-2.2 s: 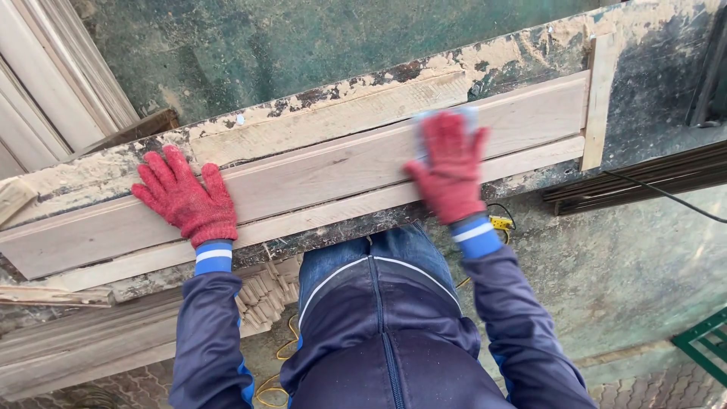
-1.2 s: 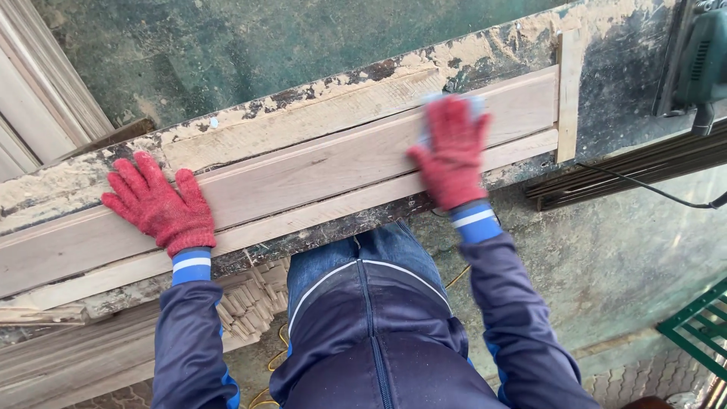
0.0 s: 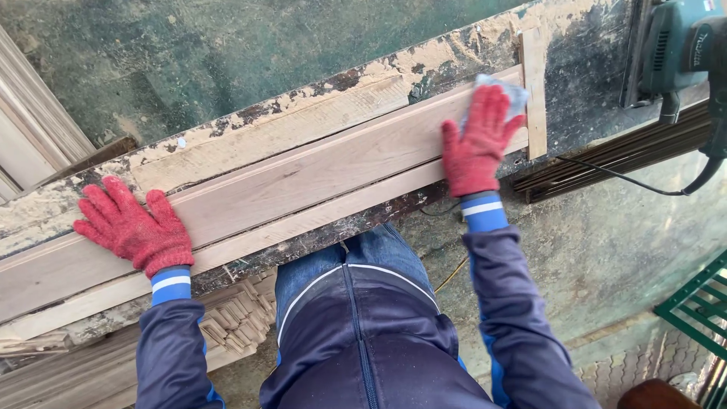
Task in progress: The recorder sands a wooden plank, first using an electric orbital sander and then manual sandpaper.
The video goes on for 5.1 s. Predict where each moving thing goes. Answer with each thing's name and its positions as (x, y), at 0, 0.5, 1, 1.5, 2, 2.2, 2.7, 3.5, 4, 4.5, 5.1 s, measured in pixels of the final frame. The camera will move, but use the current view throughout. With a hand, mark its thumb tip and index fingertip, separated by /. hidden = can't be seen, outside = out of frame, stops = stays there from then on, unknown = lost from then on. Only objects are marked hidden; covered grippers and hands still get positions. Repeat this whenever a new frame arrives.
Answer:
blue-gray sandpaper piece: (498, 102) (507, 106) (482, 149) (460, 134) (455, 116) (498, 97) (514, 84) (486, 113) (487, 107) (302, 170) (235, 172)
left hand: (157, 192)/(110, 177) (159, 191)/(111, 175) (162, 190)/(114, 173) (161, 189)/(114, 173) (165, 187)/(117, 171) (165, 187)/(117, 170) (164, 186)/(116, 171) (170, 185)/(122, 171) (162, 186)/(116, 170) (170, 172)/(120, 156) (165, 176)/(113, 162)
right hand: (435, 125)/(470, 89) (450, 133)/(479, 96) (419, 178)/(442, 140) (407, 171)/(428, 130) (409, 149)/(428, 110) (453, 121)/(476, 85) (465, 103)/(491, 71) (463, 110)/(507, 83) (438, 116)/(474, 79) (285, 213)/(274, 173) (239, 216)/(212, 186)

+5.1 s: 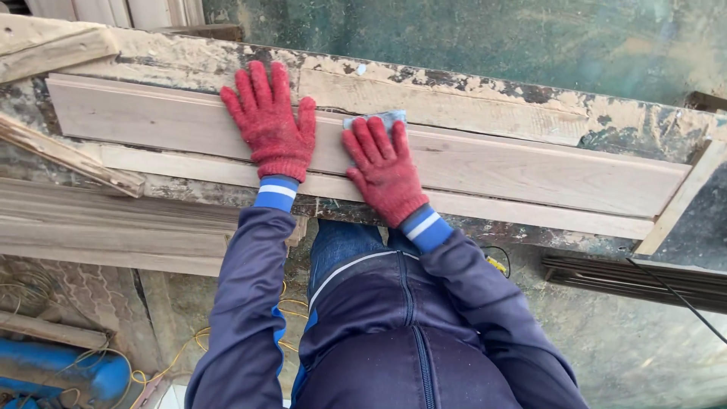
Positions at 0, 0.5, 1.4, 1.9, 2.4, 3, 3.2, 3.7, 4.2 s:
blue-gray sandpaper piece: (377, 132) (401, 152) (152, 136) (171, 143) (179, 148) (167, 146) (156, 136) (181, 143) (225, 147)
left hand: (314, 102)/(280, 66) (311, 116)/(273, 77) (120, 135)/(109, 124) (114, 131)/(107, 123) (116, 129)/(110, 123) (94, 130)/(80, 123) (90, 128)/(75, 121) (93, 132)/(81, 126) (111, 133)/(101, 123)
right hand: (354, 173)/(352, 134) (362, 184)/(372, 146) (151, 175)/(141, 139) (163, 186)/(163, 149) (156, 190)/(164, 153) (134, 120)/(110, 81) (108, 119)/(89, 78) (141, 129)/(121, 88) (178, 156)/(187, 118)

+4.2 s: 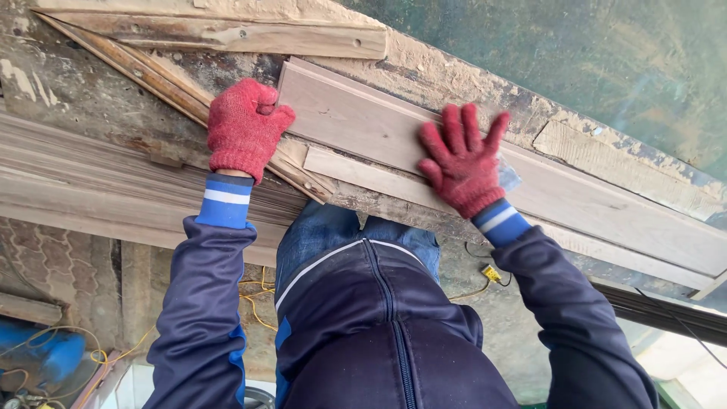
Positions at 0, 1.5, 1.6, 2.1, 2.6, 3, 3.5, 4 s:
blue-gray sandpaper piece: (495, 173) (468, 161) (471, 156) (611, 223) (588, 212) (551, 205) (619, 240) (579, 221)
left hand: (289, 113)/(275, 98) (288, 117)/(275, 104) (290, 118)/(277, 105) (303, 129)/(294, 120) (293, 130)/(286, 120) (294, 126)/(288, 118) (291, 127)/(288, 117) (278, 131)/(270, 120)
right hand: (409, 166)/(418, 123) (404, 106)/(436, 62) (401, 110)/(431, 65) (594, 169)/(641, 152) (520, 210)/(541, 169) (495, 158)/(525, 131) (558, 192)/(605, 171) (507, 187)/(551, 159)

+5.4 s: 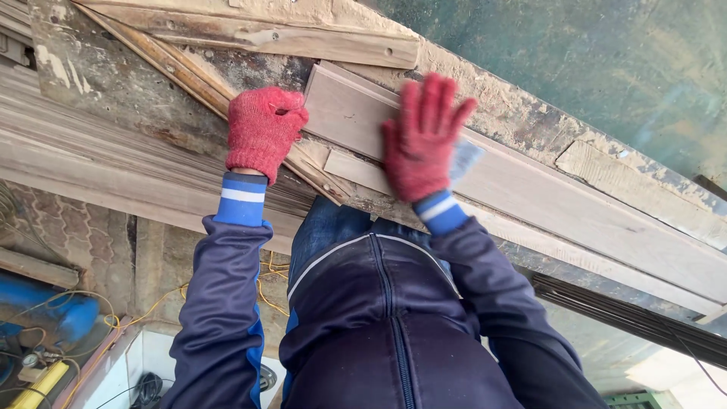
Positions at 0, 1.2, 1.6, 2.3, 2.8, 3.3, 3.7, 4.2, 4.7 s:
blue-gray sandpaper piece: (453, 158) (572, 189) (519, 172) (357, 109) (327, 90) (308, 88) (368, 125) (354, 102) (332, 80)
left hand: (305, 115)/(303, 103) (303, 114)/(297, 104) (310, 114)/(300, 100) (314, 116)/(309, 104) (297, 113)/(301, 99) (306, 98)/(309, 110) (310, 134)/(295, 118) (314, 132)/(301, 112) (312, 130)/(297, 119)
right hand: (383, 120)/(410, 81) (519, 145)/(562, 119) (451, 126)/(490, 91) (359, 158)/(350, 121) (344, 151)/(330, 108) (321, 118)/(299, 98) (368, 125)/(350, 117) (362, 118)/(337, 86) (341, 97)/(321, 67)

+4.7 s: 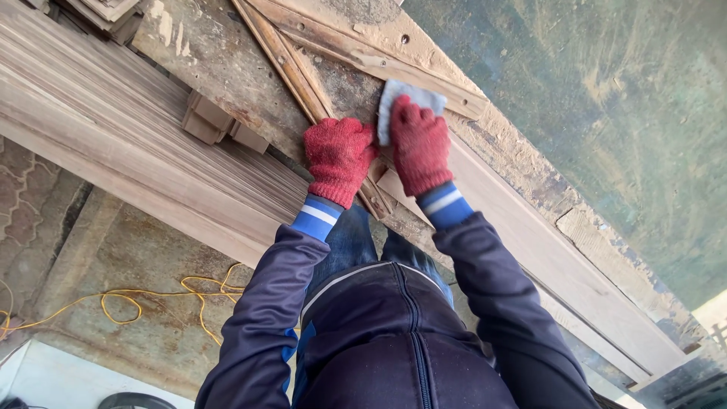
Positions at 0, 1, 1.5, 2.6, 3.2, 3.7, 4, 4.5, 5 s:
blue-gray sandpaper piece: (410, 111) (392, 138) (389, 139) (460, 165) (446, 166) (439, 187) (402, 152) (505, 230) (416, 150)
left hand: (376, 147)/(367, 133) (361, 132)/(352, 139) (357, 139)/(350, 143) (365, 136)/(362, 126) (369, 141)/(359, 138) (360, 142)/(352, 146) (364, 136)/(357, 137) (368, 143)/(362, 137) (371, 146)/(371, 146)
right hand: (410, 128)/(407, 98) (398, 146)/(390, 120) (386, 158)/(377, 126) (461, 177)/(458, 152) (441, 176)/(431, 153) (429, 189)/(419, 178) (399, 159)/(387, 147) (494, 224)/(479, 216) (406, 157)/(402, 147)

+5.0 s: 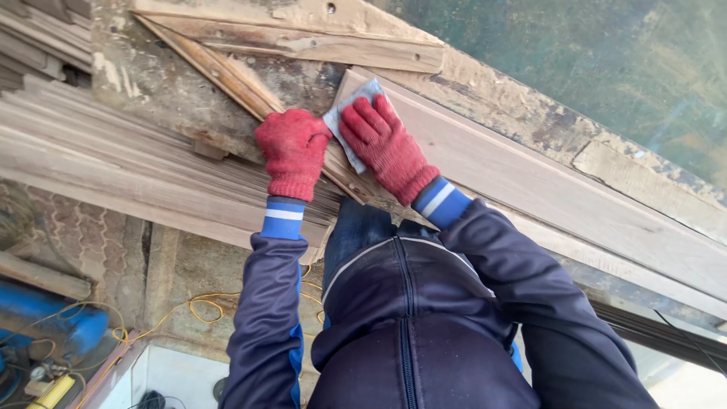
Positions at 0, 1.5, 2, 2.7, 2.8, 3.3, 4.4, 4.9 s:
long pale wooden plank: (557, 195) (557, 195) (557, 195) (557, 195) (557, 195) (557, 195) (557, 195) (545, 224)
blue-gray sandpaper piece: (360, 123) (506, 195) (451, 164) (502, 197) (527, 206) (499, 198) (537, 225) (555, 242)
left hand: (330, 132)/(328, 132) (325, 123)/(321, 113) (308, 120)/(302, 108) (298, 122)/(293, 113) (294, 122)/(288, 113) (291, 125)/(285, 116) (315, 60)/(277, 80) (276, 130)/(256, 133)
right hand: (351, 134)/(343, 124) (500, 202)/(497, 192) (442, 170)/(438, 159) (497, 201)/(501, 193) (522, 208)/(527, 200) (494, 202)/(500, 192) (522, 236)/(544, 215) (538, 258)/(557, 232)

